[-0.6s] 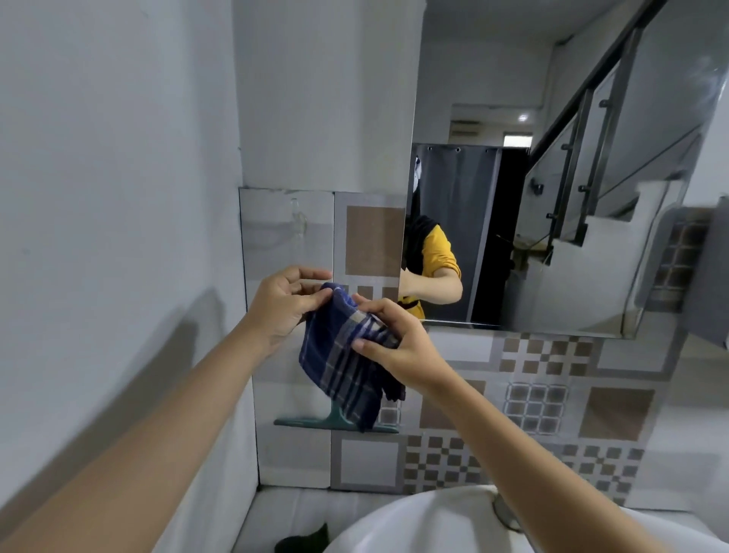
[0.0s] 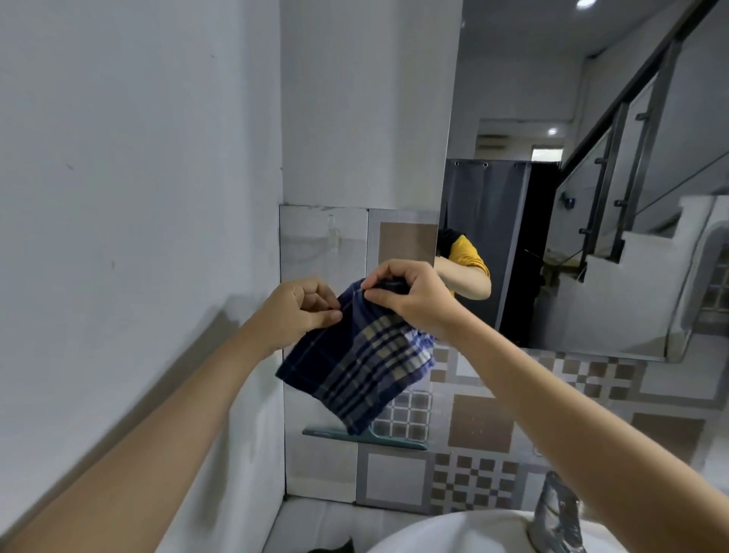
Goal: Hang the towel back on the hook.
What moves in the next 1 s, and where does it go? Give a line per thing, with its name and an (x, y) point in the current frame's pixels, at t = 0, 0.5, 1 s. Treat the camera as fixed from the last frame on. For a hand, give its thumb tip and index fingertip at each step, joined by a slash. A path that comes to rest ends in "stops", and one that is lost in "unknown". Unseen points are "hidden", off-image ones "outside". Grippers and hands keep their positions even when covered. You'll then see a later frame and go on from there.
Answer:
blue plaid towel: (357, 356) (343, 286) (334, 261)
left hand: (340, 316)/(338, 311) (315, 251)/(328, 238) (327, 213)/(323, 207)
right hand: (367, 292)/(365, 290) (354, 244)/(340, 232) (340, 217)/(338, 205)

